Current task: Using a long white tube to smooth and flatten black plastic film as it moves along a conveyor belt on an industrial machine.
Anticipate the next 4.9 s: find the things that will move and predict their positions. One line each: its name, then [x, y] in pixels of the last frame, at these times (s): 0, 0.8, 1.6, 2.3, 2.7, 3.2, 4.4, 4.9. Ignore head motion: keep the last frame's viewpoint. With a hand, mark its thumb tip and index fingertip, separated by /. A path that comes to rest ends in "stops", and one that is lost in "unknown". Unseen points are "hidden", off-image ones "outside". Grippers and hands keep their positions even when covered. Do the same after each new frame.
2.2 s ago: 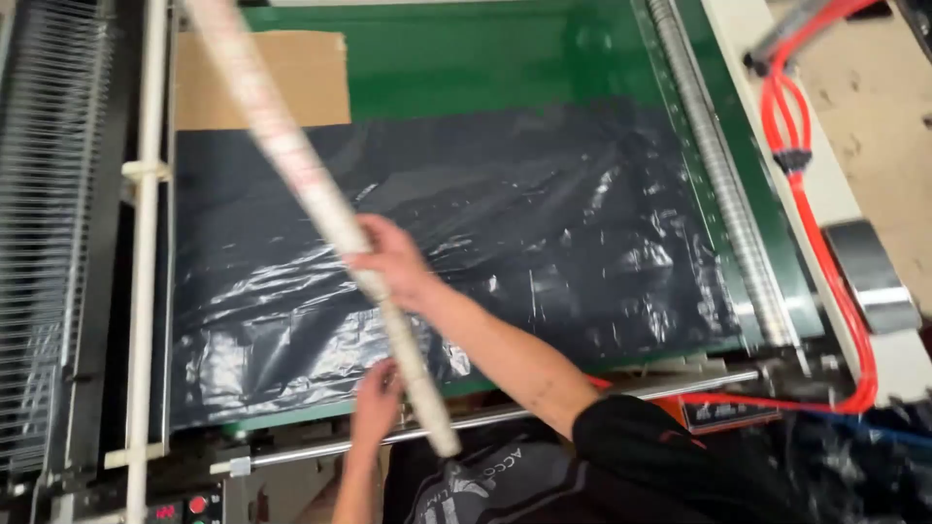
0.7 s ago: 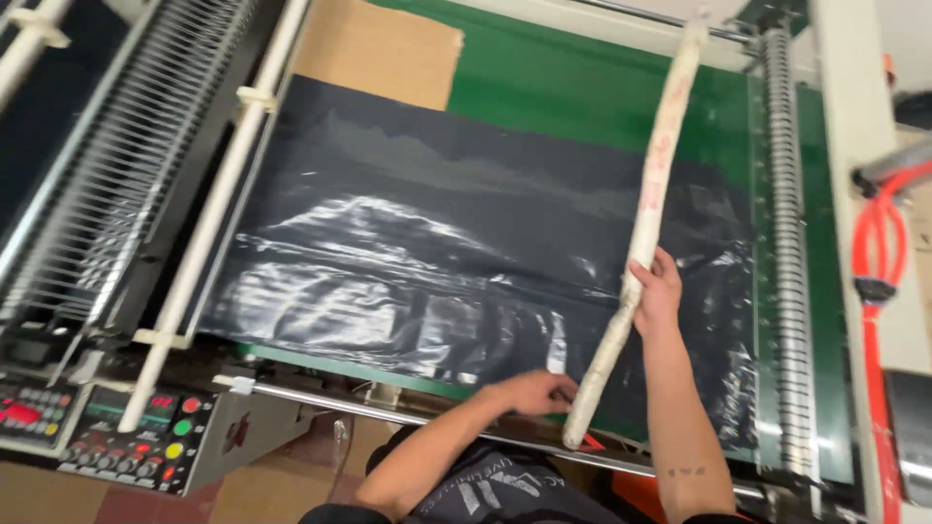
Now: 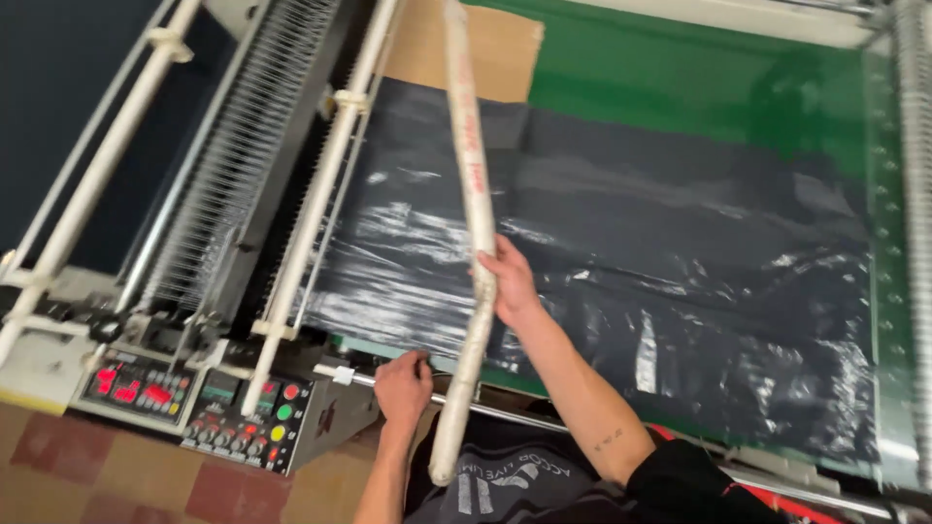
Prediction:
long white tube with red writing: [481, 226] [805, 293] [463, 229] [766, 297] [675, 277] [560, 247] [776, 267] [642, 248]
left hand: [421, 363]/[426, 358] [648, 380]/[658, 359] [418, 382]/[412, 367] [471, 365]/[473, 358] [467, 363]/[465, 358] [464, 373]/[464, 369] [531, 358]/[529, 342] [605, 376]/[609, 360]
right hand: [476, 256]/[482, 234] [780, 340]/[820, 314] [467, 267]/[473, 216] [751, 304]/[780, 290] [656, 291]/[685, 280] [548, 269]/[569, 246] [743, 263]/[766, 258] unknown

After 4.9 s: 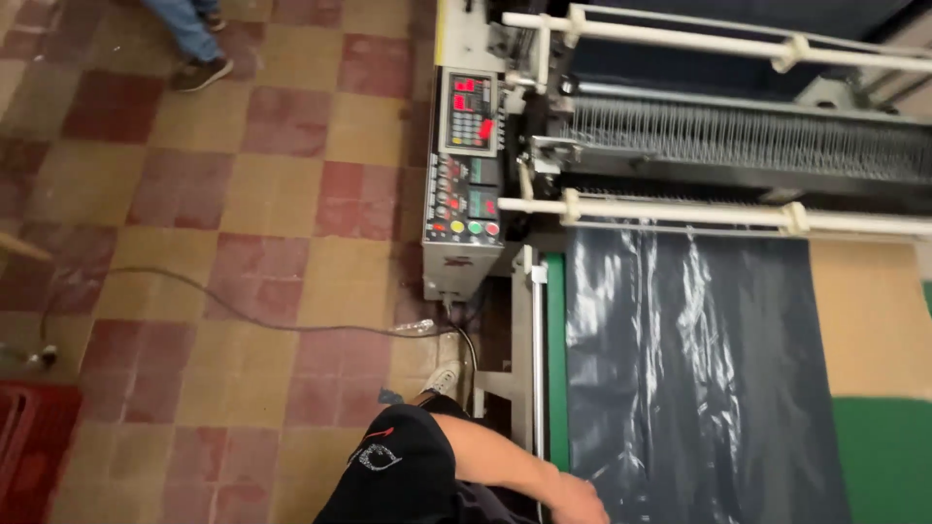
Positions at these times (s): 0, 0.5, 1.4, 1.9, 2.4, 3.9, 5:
long white tube with red writing: outside [749, 334] [768, 352] outside hidden outside [711, 297]
left hand: outside [571, 406]/[576, 407] [567, 412]/[555, 404] [559, 432]/[562, 435] [578, 444]/[598, 438] [589, 443]/[611, 438] [559, 319]/[569, 317]

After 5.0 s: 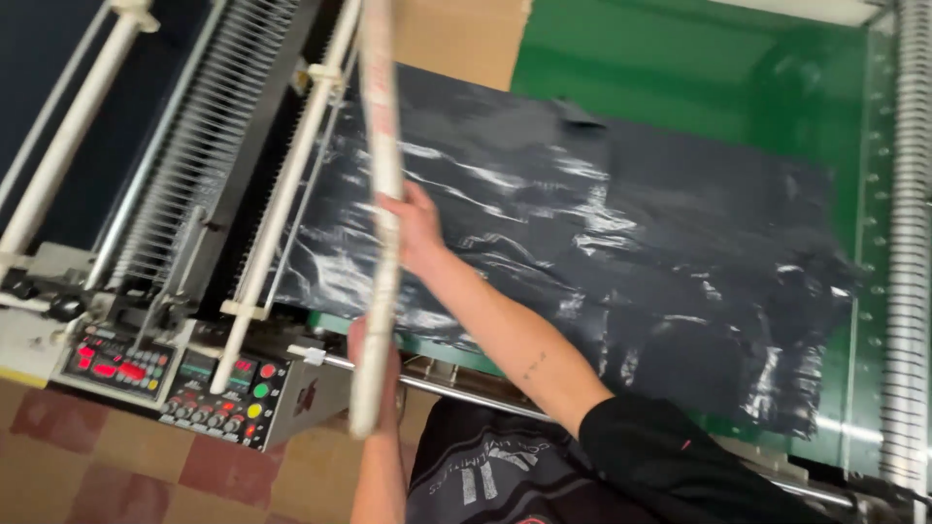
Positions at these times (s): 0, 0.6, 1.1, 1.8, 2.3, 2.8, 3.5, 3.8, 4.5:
long white tube with red writing: [387, 189] [796, 286] [609, 183] [474, 201] [793, 290] [546, 188] [544, 218] [781, 304] [592, 172]
left hand: [381, 330]/[381, 321] [591, 328]/[581, 289] [465, 333]/[469, 322] [421, 346]/[423, 340] [521, 313]/[506, 279] [517, 369]/[524, 358] [393, 318]/[394, 313] [463, 291]/[431, 266] [451, 333]/[455, 324]
right hand: [383, 201]/[395, 184] [772, 294]/[802, 286] [603, 198]/[606, 181] [464, 227]/[470, 209] [781, 319]/[780, 305] [552, 216]/[538, 182] [538, 221]/[541, 207] [754, 328]/[762, 302] [583, 199]/[588, 168]

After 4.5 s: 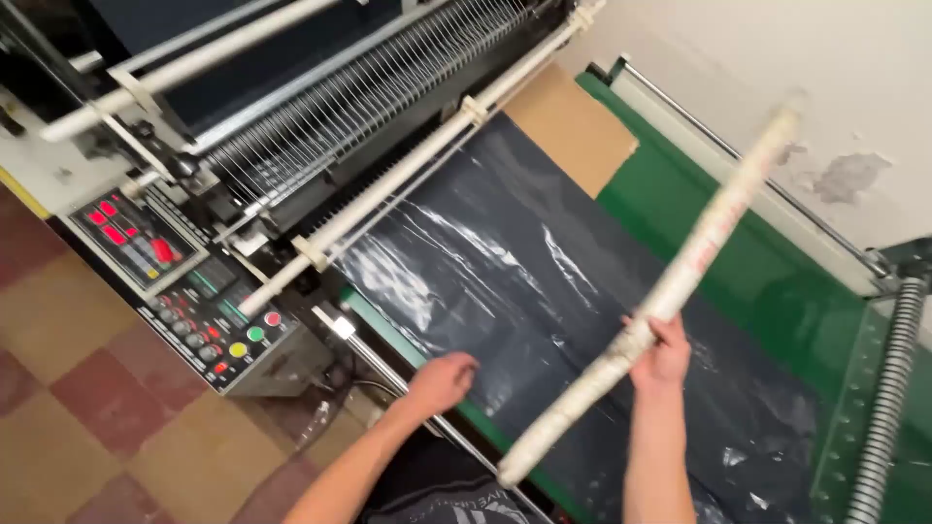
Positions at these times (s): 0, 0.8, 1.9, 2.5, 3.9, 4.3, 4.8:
long white tube with red writing: [663, 303] [635, 363] [570, 247] [638, 369] [514, 281] [683, 400] [782, 458]
left hand: [470, 373]/[475, 367] [417, 349]/[422, 342] [408, 335]/[415, 325] [409, 340]/[405, 321] [527, 341]/[520, 318] [532, 399]/[530, 368] [590, 505]/[598, 490]
right hand: [646, 319]/[659, 298] [619, 370]/[631, 364] [560, 265]/[574, 245] [621, 374]/[639, 368] [551, 375]/[559, 331] [664, 400]/[682, 402] [759, 461]/[789, 457]

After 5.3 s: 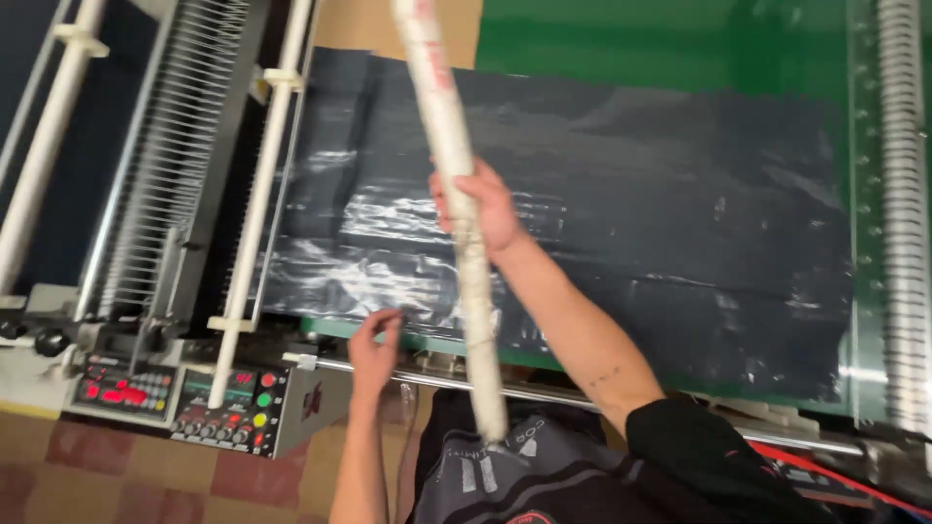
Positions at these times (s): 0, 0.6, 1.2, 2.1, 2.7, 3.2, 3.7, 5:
long white tube with red writing: [457, 175] [672, 270] [726, 198] [467, 213] [539, 282] [509, 263] [365, 237] [764, 203]
left hand: [396, 322]/[399, 312] [456, 306]/[445, 287] [568, 352]/[574, 318] [495, 259]/[494, 221] [561, 281]/[532, 253] [542, 281]/[506, 251] [371, 284]/[363, 269] [602, 343]/[611, 310]
right hand: [457, 184]/[443, 160] [666, 247]/[660, 244] [706, 214]/[717, 210] [547, 304]/[552, 274] outside [688, 320]/[705, 261] [379, 246]/[363, 196] [748, 221]/[777, 199]

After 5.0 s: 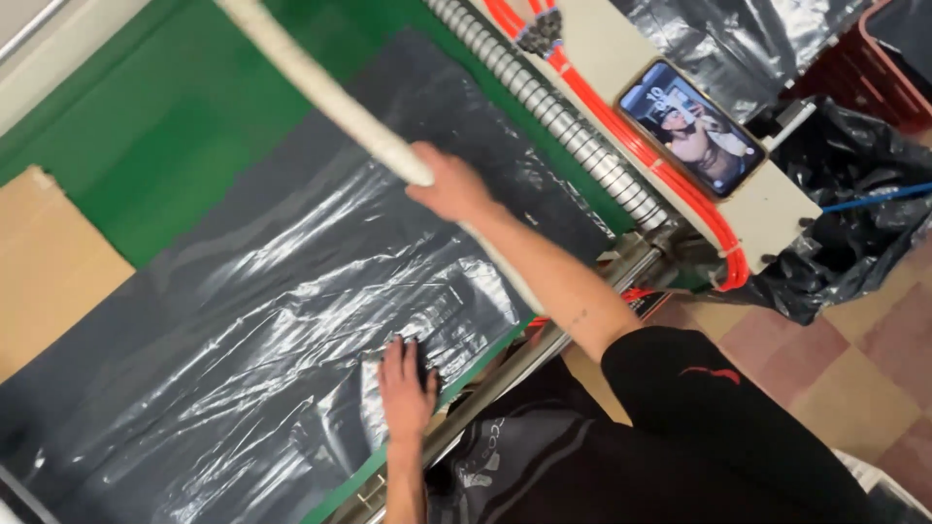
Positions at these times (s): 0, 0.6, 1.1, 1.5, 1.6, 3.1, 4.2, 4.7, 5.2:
long white tube with red writing: [408, 163] [96, 491] outside outside outside outside [290, 291] [195, 503] [164, 493]
left hand: [431, 368]/[410, 340] outside outside outside outside outside [358, 277]/[330, 265] [263, 456]/[240, 456] outside
right hand: [411, 190]/[414, 148] [115, 517]/[105, 484] outside outside outside outside [527, 200]/[548, 149] [424, 360]/[422, 326] [207, 498]/[205, 469]

